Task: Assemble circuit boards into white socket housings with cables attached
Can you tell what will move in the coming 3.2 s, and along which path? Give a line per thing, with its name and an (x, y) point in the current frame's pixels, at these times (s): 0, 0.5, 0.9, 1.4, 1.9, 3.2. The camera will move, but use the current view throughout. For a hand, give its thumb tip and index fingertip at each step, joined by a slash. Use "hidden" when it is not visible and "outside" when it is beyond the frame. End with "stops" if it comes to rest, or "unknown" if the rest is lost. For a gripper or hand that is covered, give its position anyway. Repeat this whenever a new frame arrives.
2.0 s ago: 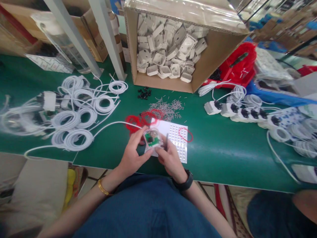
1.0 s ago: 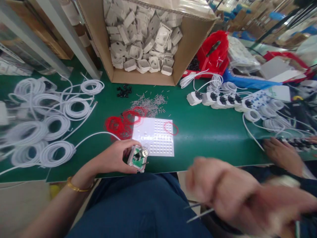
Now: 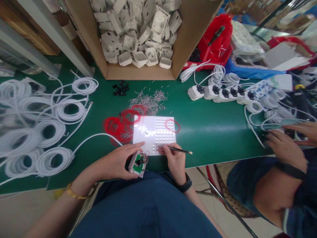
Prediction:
white socket housing with circuit board and cable: (139, 163) (138, 152) (140, 143) stops
black tweezers: (177, 149) (178, 150) (172, 144) (167, 141) (167, 142) (166, 152)
left hand: (137, 177)/(146, 145) (138, 165)/(136, 139) (144, 153)/(136, 134) stops
right hand: (164, 145)/(165, 148) (164, 146)/(167, 148) (167, 143)/(167, 144) (157, 141)/(159, 142) (156, 142)/(156, 142) (152, 149)/(151, 149)

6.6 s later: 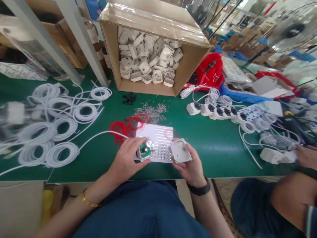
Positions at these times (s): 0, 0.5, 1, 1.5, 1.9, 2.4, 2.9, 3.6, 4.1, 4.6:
white socket housing with circuit board and cable: (145, 151) (146, 146) (147, 149) (140, 144) (140, 146) (140, 142) (146, 143) stops
white plastic housing cover: (180, 151) (157, 143) (151, 147) (142, 143) (140, 146) (140, 144) (147, 147) stops
black tweezers: hidden hidden hidden (154, 143) (153, 147) (155, 146) hidden hidden (162, 127) (168, 133)
left hand: (148, 159)/(146, 139) (151, 159)/(151, 140) (151, 152)/(149, 138) (142, 152)/(134, 134) (140, 135)/(143, 137) (140, 144)/(144, 135) (138, 152)/(142, 149) unknown
right hand: (186, 143)/(174, 141) (161, 138)/(153, 136) (151, 145)/(148, 135) (141, 149)/(141, 141) (139, 150)/(141, 144) (142, 150)/(143, 140) (167, 131)/(165, 130) (166, 112)/(164, 114) (152, 135)/(154, 138) (162, 133)/(159, 131)

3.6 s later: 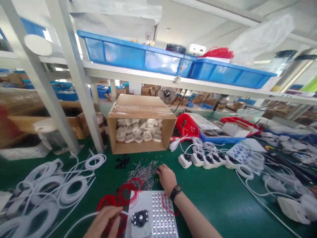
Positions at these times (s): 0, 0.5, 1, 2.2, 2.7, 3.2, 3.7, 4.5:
black tweezers: hidden (152, 198) (164, 202) (171, 176) (165, 172) (166, 175) (170, 230) outside
right hand: (159, 172)/(157, 175) (143, 213)/(146, 216) (156, 204)/(154, 201) (166, 183)/(165, 182) (163, 177)/(164, 177) (162, 182)/(163, 183) (157, 234)/(158, 234) outside

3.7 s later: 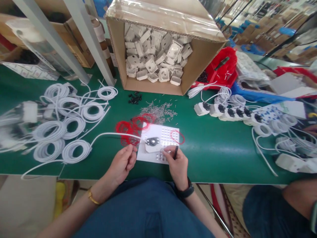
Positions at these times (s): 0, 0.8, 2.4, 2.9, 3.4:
white socket housing with circuit board and cable: (153, 144) (153, 144) (150, 145) (158, 148) (202, 116)
white plastic housing cover: (153, 148) (153, 148) (149, 149) (156, 152) (200, 119)
black tweezers: (176, 152) (166, 154) (152, 150) (160, 151) hidden
left hand: (134, 145)/(136, 149) (131, 155)/(132, 149) (72, 153)/(56, 151) unknown
right hand: (165, 152)/(166, 151) (163, 153)/(160, 155) (153, 152)/(151, 133) (155, 156)/(157, 140) (197, 118)/(205, 112)

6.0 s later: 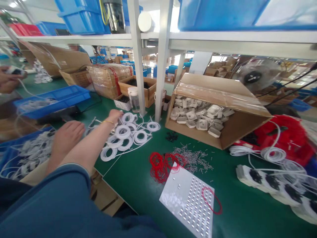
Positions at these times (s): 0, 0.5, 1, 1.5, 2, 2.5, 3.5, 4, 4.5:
white socket housing with circuit board and cable: hidden (123, 98) (134, 163) (158, 190) (161, 192) (162, 198) (167, 200) (166, 199) (158, 187)
black tweezers: hidden hidden (144, 167) (169, 187) (173, 190) (187, 191) (215, 195) (200, 171) (197, 155)
red rubber gasket ring: (212, 200) (212, 200) (212, 200) (212, 200) (212, 200) (212, 200) (211, 198) (184, 178) (187, 162)

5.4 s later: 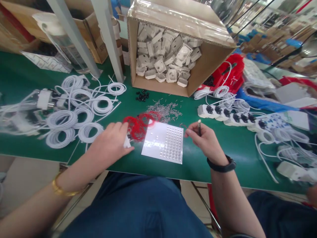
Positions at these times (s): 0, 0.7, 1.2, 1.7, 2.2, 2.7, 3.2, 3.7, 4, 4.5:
white socket housing with circuit board and cable: (126, 141) (127, 137) (152, 150) (152, 150) (148, 141) (144, 143) (145, 144) (144, 148) (145, 150) (147, 151)
black tweezers: (200, 128) (214, 141) (213, 139) (201, 136) (194, 151) (150, 141) (155, 133) (154, 133) (149, 132) (144, 132)
red rubber gasket ring: (184, 132) (195, 144) (196, 145) (198, 144) (178, 159) (142, 147) (145, 143) (144, 147) (145, 149) (147, 151)
left hand: (130, 146)/(128, 124) (131, 146)/(124, 117) (152, 157)/(153, 141) (151, 157)/(156, 141) (151, 150)/(149, 132) (148, 153)/(146, 132) (147, 156)/(146, 134) (147, 160)/(138, 132) (147, 163)/(139, 135) (148, 163)/(145, 142)
right hand: (187, 131)/(188, 135) (201, 142)/(201, 145) (206, 141)/(206, 141) (201, 140)/(201, 141) (180, 149)/(182, 152) (147, 142)/(147, 144) (152, 136)/(153, 138) (149, 137)/(147, 136) (144, 137)/(146, 139) (147, 137)/(150, 138)

